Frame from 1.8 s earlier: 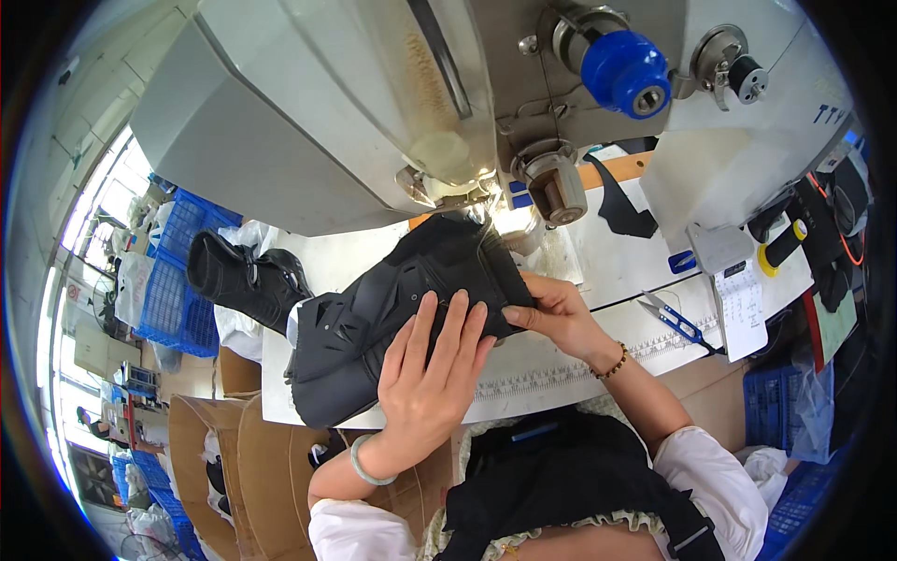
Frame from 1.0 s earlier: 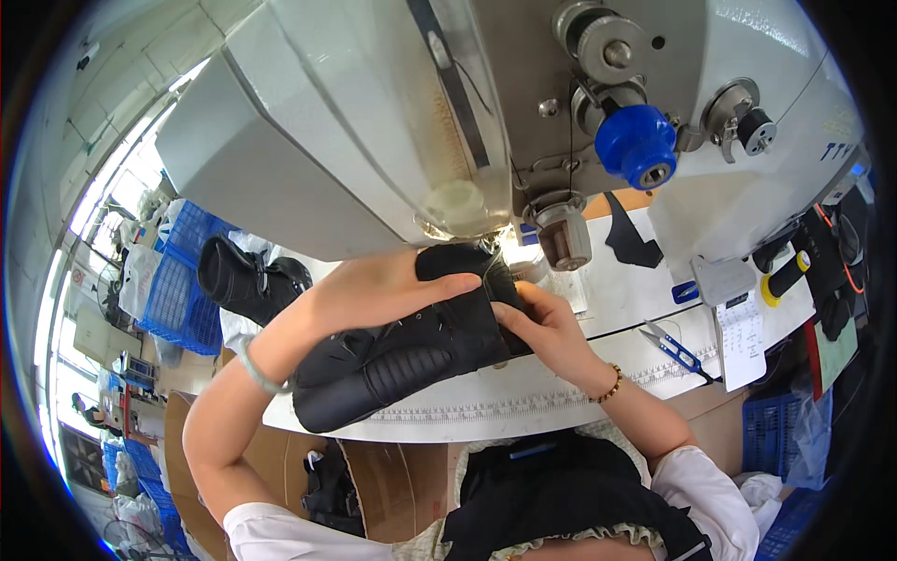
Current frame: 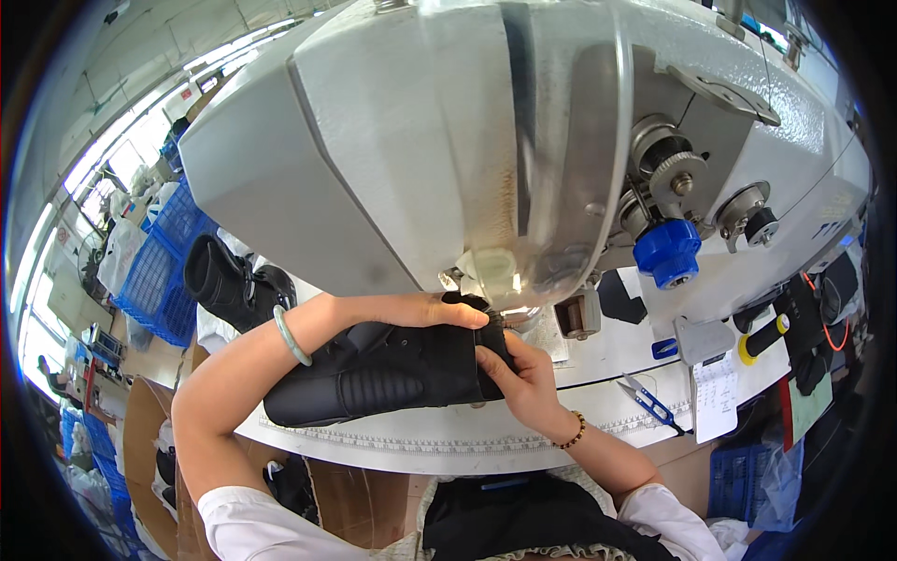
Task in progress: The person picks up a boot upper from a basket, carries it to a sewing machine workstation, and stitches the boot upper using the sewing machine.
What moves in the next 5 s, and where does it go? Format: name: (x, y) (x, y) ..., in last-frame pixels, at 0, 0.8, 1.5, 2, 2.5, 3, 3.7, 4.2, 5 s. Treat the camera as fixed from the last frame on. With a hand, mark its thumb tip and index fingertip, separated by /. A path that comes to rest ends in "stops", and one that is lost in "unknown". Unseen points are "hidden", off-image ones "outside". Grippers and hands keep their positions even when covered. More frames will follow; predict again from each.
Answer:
black boot upper: (390, 367) (414, 405) (455, 422) (444, 408) (442, 411) (455, 416) (474, 427) (474, 421) (455, 426)
left hand: (492, 325)/(465, 305) (468, 303)/(478, 305) (473, 314)/(478, 295) (471, 302)/(477, 289) (466, 301)/(475, 301) (470, 311)/(473, 291) (470, 342)/(466, 337) (469, 335)/(467, 330) (462, 326)/(460, 317)
right hand: (477, 354)/(479, 367) (502, 350)/(490, 341) (528, 345)/(516, 333) (519, 342)/(512, 338) (514, 337)/(514, 340) (525, 333)/(520, 328) (540, 323)/(528, 315) stops

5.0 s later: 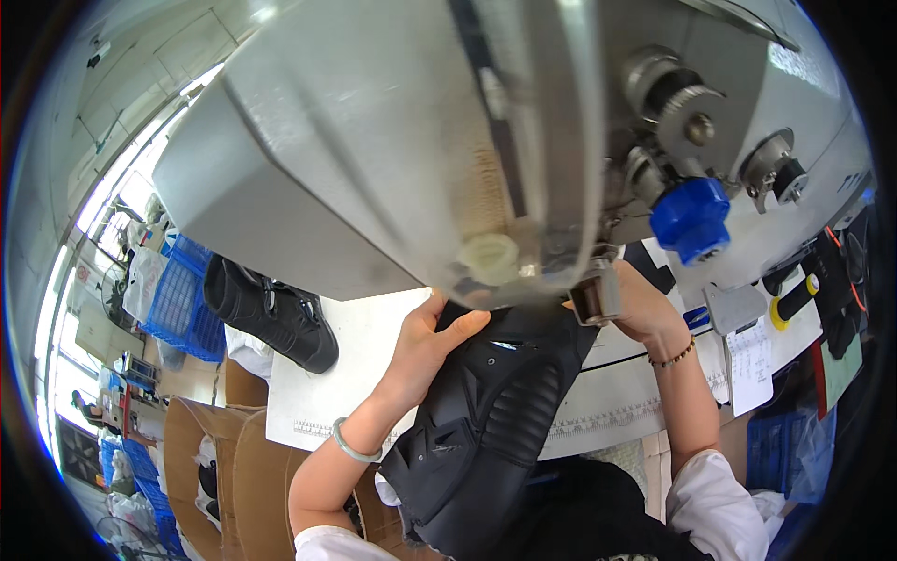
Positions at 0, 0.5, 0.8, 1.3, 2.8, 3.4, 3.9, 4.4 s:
black boot upper: (485, 418) (458, 402) (454, 404) (462, 378) (430, 366) (444, 380) (446, 391) (481, 412)
left hand: (483, 314)/(482, 304) (464, 310)/(453, 290) (460, 322)/(434, 305) (456, 459)/(496, 390) (478, 388)/(498, 350) (475, 298)/(454, 274) (446, 300)/(451, 275) (491, 293)/(490, 291)
right hand: (567, 302)/(554, 293) (558, 334)/(538, 319) (555, 338)/(534, 324) (546, 349)/(529, 331) (535, 349)/(513, 328) (535, 324)/(522, 327) (547, 334)/(533, 336) (577, 312)/(573, 271)

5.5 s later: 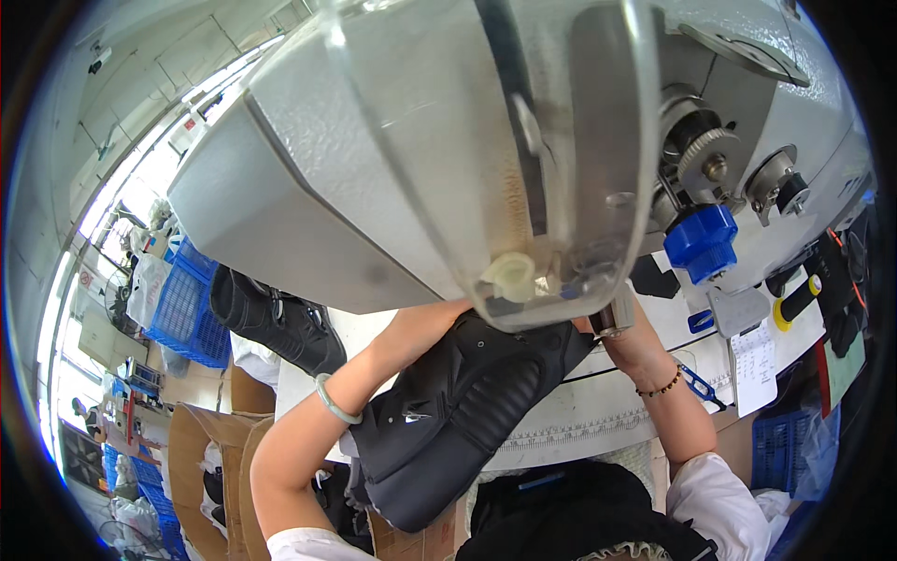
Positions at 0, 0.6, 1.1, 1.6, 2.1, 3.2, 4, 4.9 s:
black boot upper: (460, 407) (441, 385) (442, 381) (436, 390) (430, 381) (429, 361) (429, 360) (430, 348)
left hand: (480, 296)/(486, 287) (430, 290)/(428, 271) (539, 389)/(512, 351) (541, 362)/(512, 337) (535, 356)/(511, 334) (518, 353)/(515, 337) (523, 351)/(518, 338) (461, 420)/(452, 416)
right hand: (569, 313)/(560, 309) (559, 321)/(547, 320) (550, 332)/(537, 334) (556, 332)/(542, 331) (551, 340)/(536, 332) (546, 352)/(536, 341) (549, 352)/(533, 333) (547, 357)/(537, 332)

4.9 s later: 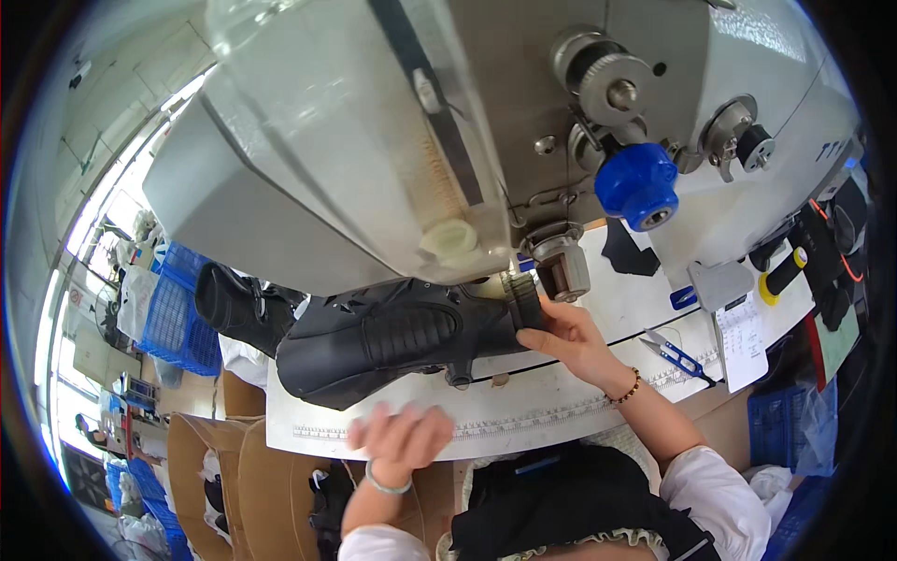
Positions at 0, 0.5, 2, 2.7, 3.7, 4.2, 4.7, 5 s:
black boot upper: (406, 334) (394, 338) (404, 348) (394, 327) (415, 347) (420, 353) (421, 355) (433, 354)
left hand: (440, 405)/(430, 400) (306, 365)/(286, 357) (492, 366)/(487, 322) (486, 383)/(497, 334) (506, 357)/(477, 314) (538, 351)/(485, 319) (556, 372)/(484, 321) (561, 364)/(487, 319)
right hand: (524, 338)/(512, 313) (517, 384)/(500, 331) (505, 355)/(495, 322) (491, 347)/(484, 324) (505, 322)/(500, 319) (509, 331)/(505, 330) (518, 325)/(522, 305) (512, 322)/(506, 312)

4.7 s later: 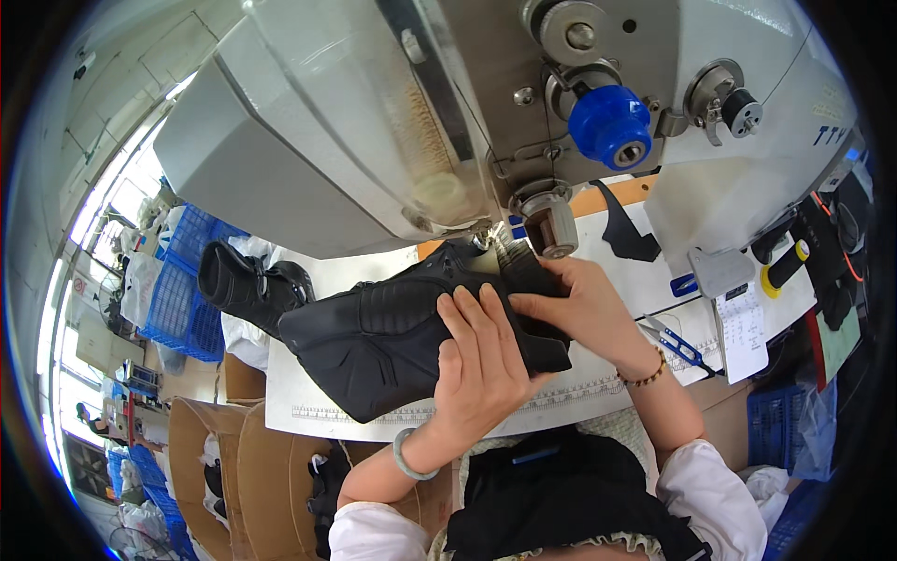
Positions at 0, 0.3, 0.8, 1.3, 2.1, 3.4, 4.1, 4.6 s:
black boot upper: (418, 328) (430, 328) (437, 337) (431, 338) (449, 334) stops
left hand: (553, 351)/(480, 295) (557, 342)/(484, 293) (567, 336)/(493, 299) (577, 333)/(496, 295) (482, 394)/(453, 319) (487, 384)/(475, 308) stops
right hand: (515, 300)/(519, 282) (509, 298)/(504, 290) (508, 310)/(500, 299) (515, 306)/(499, 289) (507, 305)/(496, 298) stops

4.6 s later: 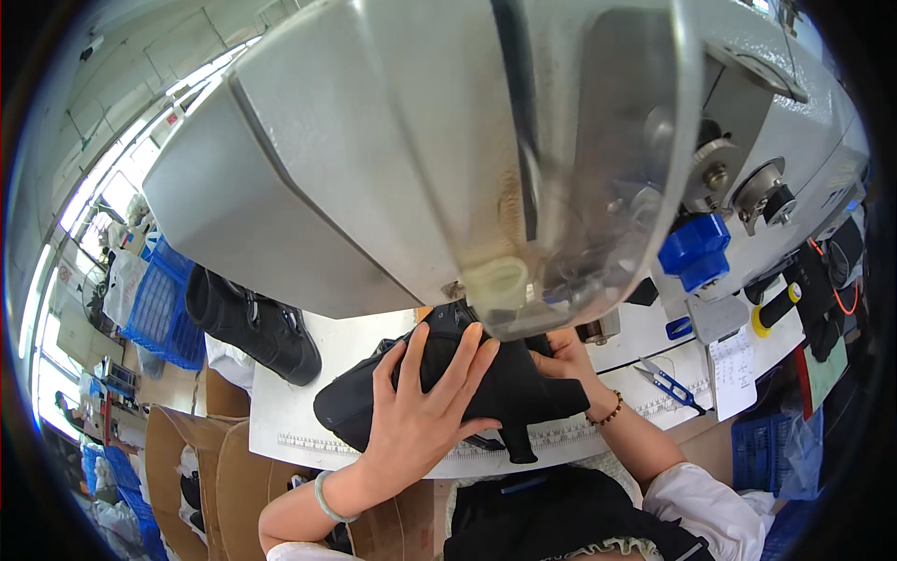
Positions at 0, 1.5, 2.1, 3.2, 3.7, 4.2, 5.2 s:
right hand: (516, 354)/(506, 344) (513, 352)/(508, 351) (511, 359)/(503, 347) (509, 363)/(497, 351) (515, 372)/(500, 343) (524, 379)/(506, 351) (519, 370)/(505, 348)

